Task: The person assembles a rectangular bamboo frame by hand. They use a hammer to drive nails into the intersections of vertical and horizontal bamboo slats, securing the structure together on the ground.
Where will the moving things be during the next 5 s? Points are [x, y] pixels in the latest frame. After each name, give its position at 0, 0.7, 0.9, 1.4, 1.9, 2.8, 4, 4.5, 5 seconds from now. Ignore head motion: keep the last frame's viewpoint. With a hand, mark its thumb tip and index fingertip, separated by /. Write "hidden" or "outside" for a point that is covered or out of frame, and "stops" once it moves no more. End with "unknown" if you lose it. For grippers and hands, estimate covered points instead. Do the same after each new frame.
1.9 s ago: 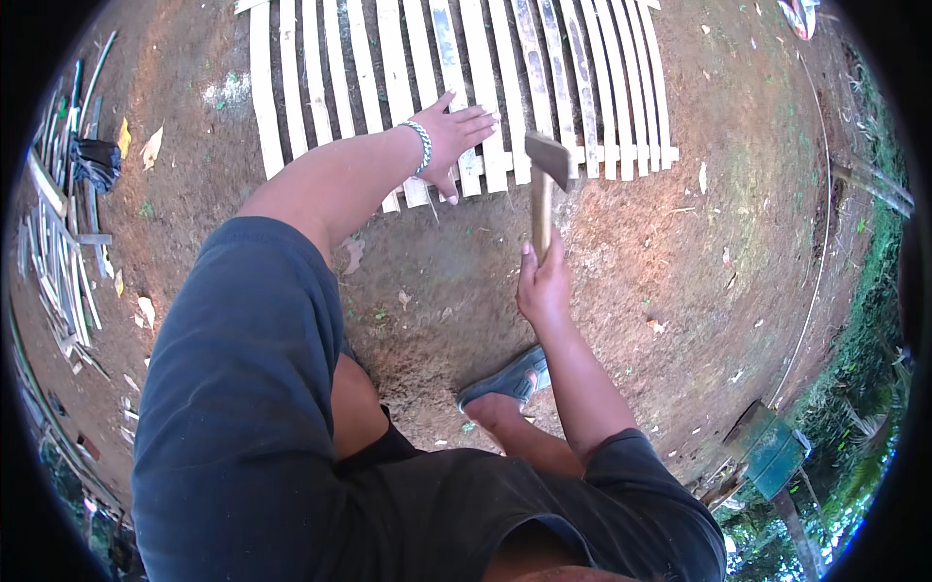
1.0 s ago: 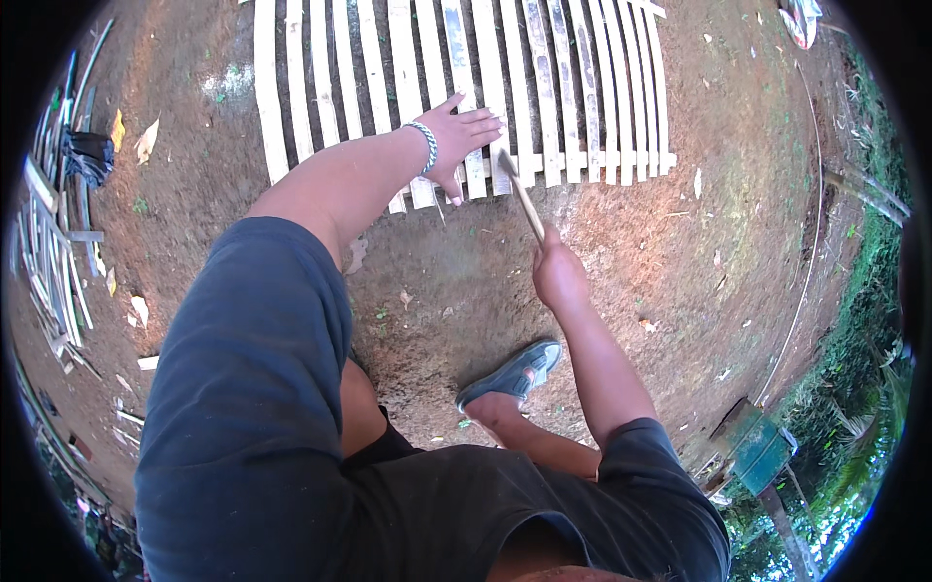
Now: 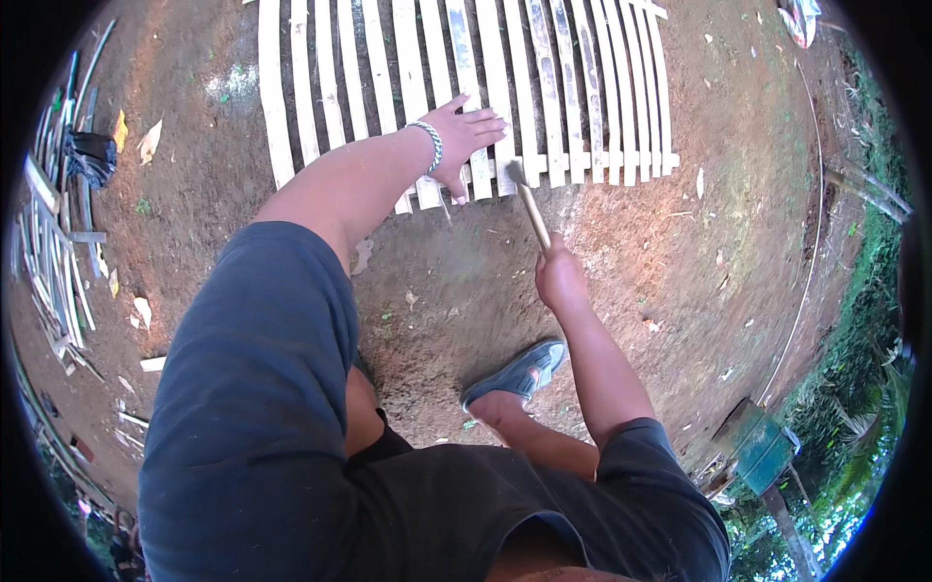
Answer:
wooden-handled hatchet: [530, 207] [526, 263] [516, 266] [533, 279] stops
bamboo slat frame: [466, 80] [466, 80] [461, 71] [456, 78] [473, 34] outside outside outside outside
dark wooden block: hidden hidden hidden hidden [352, 205] [344, 201] [498, 181] [557, 149] [557, 148]
right hand: [545, 243]/[555, 227] [543, 300]/[556, 276] [517, 288]/[535, 258] [408, 263]/[406, 224] [396, 179]/[397, 157] [399, 160]/[403, 129] [508, 183]/[495, 161] [537, 154]/[544, 131] [544, 158]/[545, 133]

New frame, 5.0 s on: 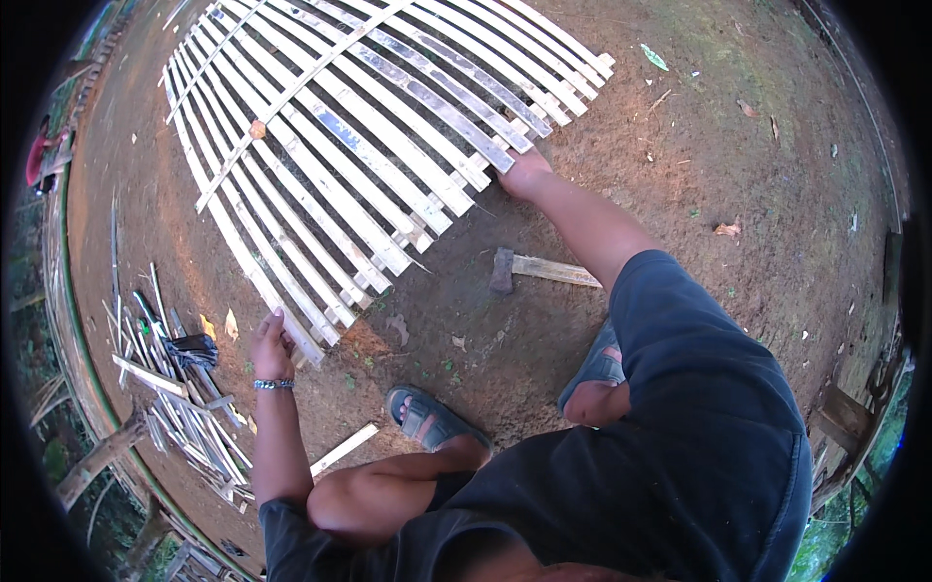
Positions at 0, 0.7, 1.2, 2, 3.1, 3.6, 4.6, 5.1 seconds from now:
wooden-handled hatchet: [540, 269] [540, 269] [540, 269] [540, 269] [561, 218] [567, 235] [513, 193] [506, 187]
bamboo slat frame: [332, 90] [332, 90] [333, 87] [359, 123] [391, 141] stops
left hand: [276, 308]/[284, 310] [273, 309]/[284, 313] [278, 310]/[285, 311] [318, 291]/[324, 297] [455, 242]/[424, 188] [441, 239]/[426, 183] [442, 159]/[434, 127] unknown
right hand: [496, 164]/[485, 144] [511, 156]/[503, 137] [520, 158]/[502, 133] [602, 268]/[602, 255] [613, 236]/[597, 213] [618, 266]/[609, 239] [574, 221]/[561, 196] [563, 221]/[555, 199]

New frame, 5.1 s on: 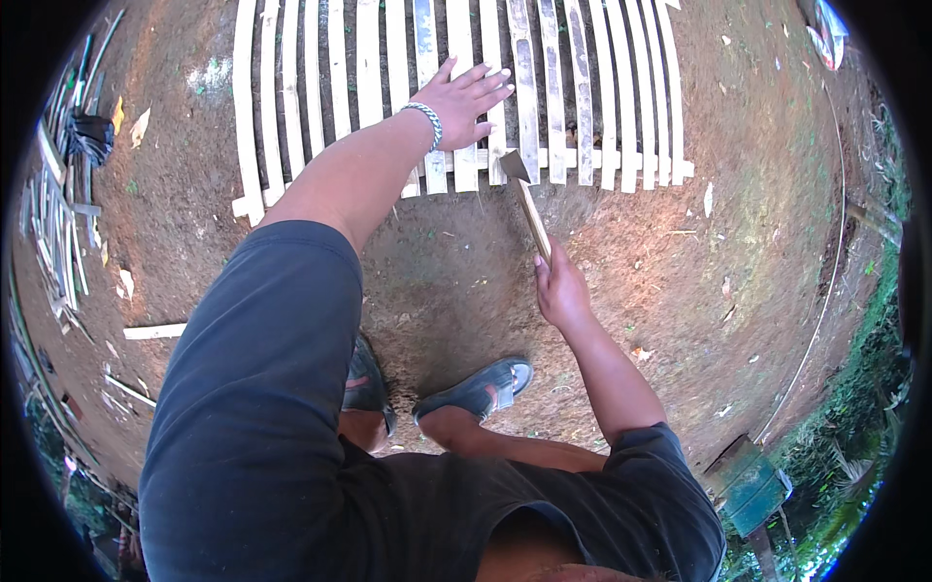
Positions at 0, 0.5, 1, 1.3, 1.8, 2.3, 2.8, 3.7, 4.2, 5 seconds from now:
wooden-handled hatchet: [527, 204] [521, 210] [521, 208] [569, 198] [540, 204] [554, 211] [578, 191] [584, 206] [569, 191] [594, 200]
right hand: [538, 263]/[546, 238] [542, 265]/[549, 235] [535, 258]/[543, 230] [539, 249]/[553, 228] [536, 257]/[550, 245] [549, 262]/[564, 252] [561, 255]/[582, 235] [559, 246]/[575, 230] [561, 247]/[574, 237] [574, 256]/[588, 245]

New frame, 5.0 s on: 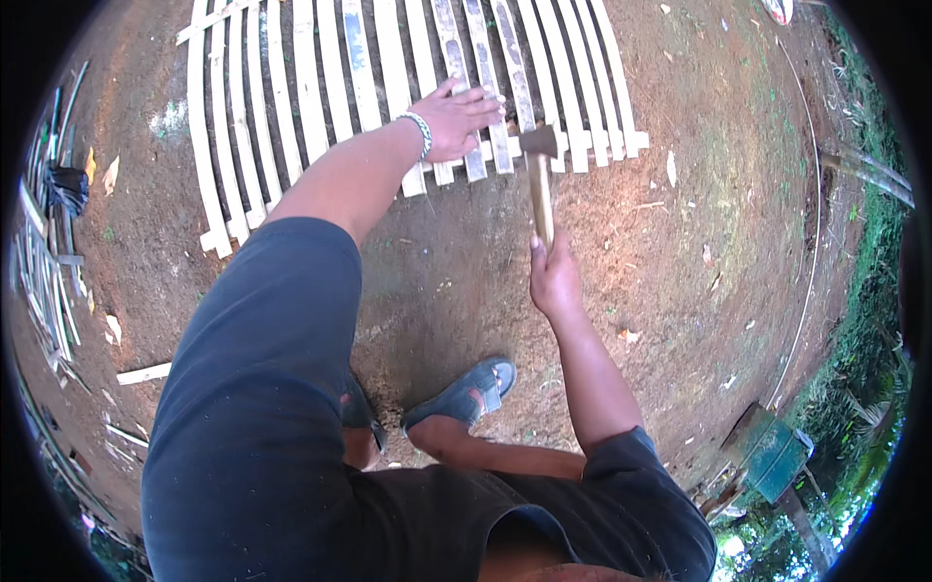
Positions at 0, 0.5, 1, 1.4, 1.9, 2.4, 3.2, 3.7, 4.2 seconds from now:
wooden-handled hatchet: [540, 180] [577, 165] [521, 182] [616, 182] [646, 192] [538, 180] [563, 166] [631, 183] [600, 175]
right hand: [535, 243]/[549, 230] [542, 220]/[552, 219] [527, 233]/[543, 221] [576, 230]/[590, 219] [580, 223]/[582, 222] [537, 227]/[552, 220] [550, 221]/[559, 222] [595, 227]/[603, 225] [567, 225]/[583, 218]

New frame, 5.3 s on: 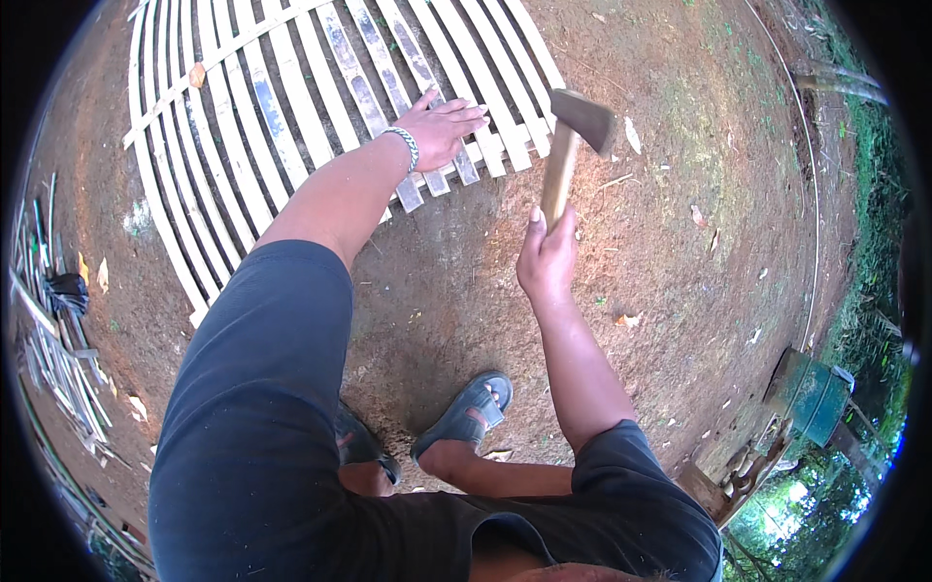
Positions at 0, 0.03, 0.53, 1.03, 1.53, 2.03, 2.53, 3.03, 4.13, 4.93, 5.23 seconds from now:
wooden-handled hatchet: [564, 157] [573, 167] [615, 165] [604, 151] [528, 166] [583, 143] [529, 174] [646, 148] [572, 149] [590, 168] [595, 166]
right hand: [527, 213]/[543, 209] [525, 215]/[542, 208] [565, 214]/[582, 205] [552, 198]/[562, 195] [534, 208]/[548, 204] [554, 193]/[558, 199] [531, 219]/[543, 219] [602, 193]/[622, 182] [557, 199]/[567, 197] [556, 203]/[570, 197] [560, 202]/[574, 193]

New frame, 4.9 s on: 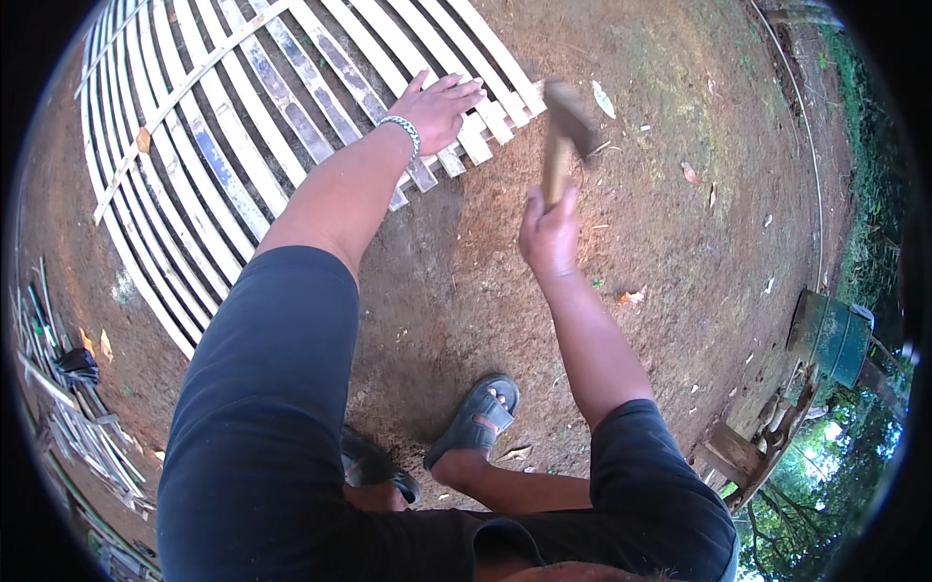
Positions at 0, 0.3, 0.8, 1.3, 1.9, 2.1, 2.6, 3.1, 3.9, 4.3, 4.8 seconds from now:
wooden-handled hatchet: [559, 147] [565, 143] [539, 145] [533, 145] [567, 107] [522, 136] [570, 108] [604, 126] [537, 148] [663, 102] [611, 96]
right hand: [528, 193]/[544, 182] [532, 190]/[547, 178] [542, 204]/[557, 195] [541, 189]/[556, 176] [556, 162]/[569, 149] [536, 176]/[549, 171] [552, 161]/[566, 159] [551, 167]/[560, 171] [540, 193]/[552, 194] [622, 152]/[636, 143] [578, 152]/[586, 152]

